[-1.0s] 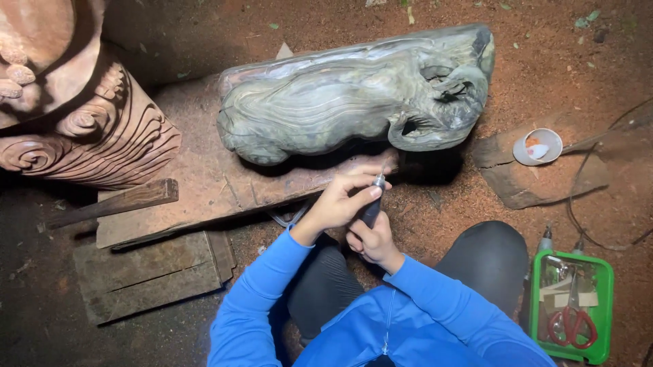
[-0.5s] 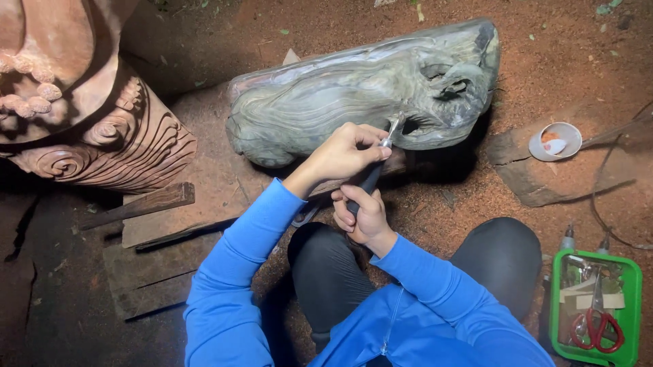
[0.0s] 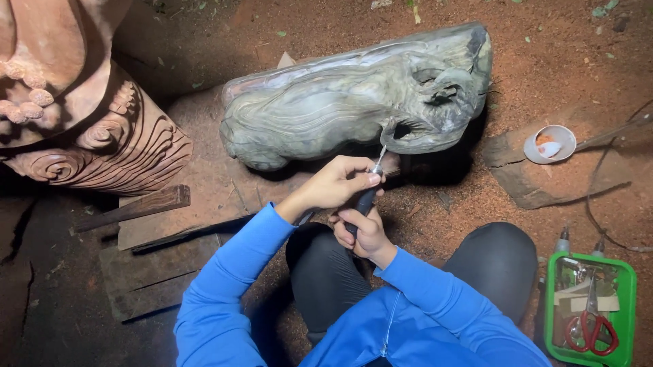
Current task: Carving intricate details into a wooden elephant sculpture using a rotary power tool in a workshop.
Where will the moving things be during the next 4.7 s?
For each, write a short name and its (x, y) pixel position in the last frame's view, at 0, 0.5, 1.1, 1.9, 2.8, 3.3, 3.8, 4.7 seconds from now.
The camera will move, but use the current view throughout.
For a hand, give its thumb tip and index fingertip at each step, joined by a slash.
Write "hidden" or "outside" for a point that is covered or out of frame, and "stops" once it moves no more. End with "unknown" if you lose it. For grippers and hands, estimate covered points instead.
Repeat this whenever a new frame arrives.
dark handheld rotary carving tool: (366, 197) (357, 172) (358, 169) (358, 166) (356, 168) (358, 171) (356, 172) (352, 171)
left hand: (381, 178)/(382, 185) (378, 151)/(375, 162) (380, 149)/(375, 160) (378, 148)/(374, 158) (376, 148)/(374, 158) (379, 154)/(375, 164) (380, 154)/(374, 165) (372, 152)/(369, 162)
right hand: (344, 215)/(337, 213) (328, 176)/(332, 203) (329, 172)/(337, 196) unknown

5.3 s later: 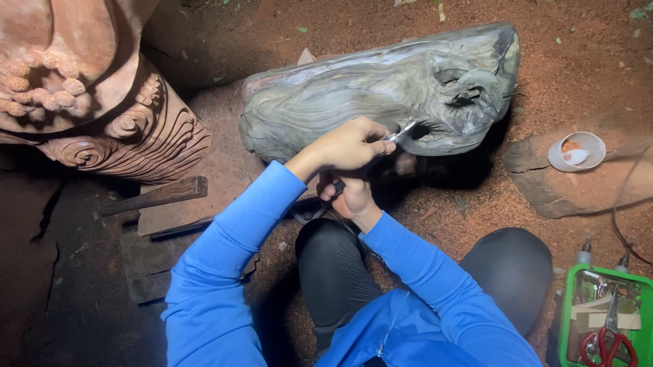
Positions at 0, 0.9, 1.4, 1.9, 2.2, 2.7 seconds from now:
dark handheld rotary carving tool: (365, 164) (362, 168) (363, 168) (379, 200) (395, 208) (381, 175)
left hand: (390, 146)/(385, 157) (390, 150)/(388, 159) (387, 153)/(386, 161) (399, 184)/(396, 189) (409, 187)/(410, 188) (397, 156)/(400, 161)
right hand: (337, 164)/(340, 182) (338, 161)/(339, 178) (343, 166)/(339, 170) (357, 202)/(356, 188) (388, 222)/(387, 191) (361, 189)/(363, 173)

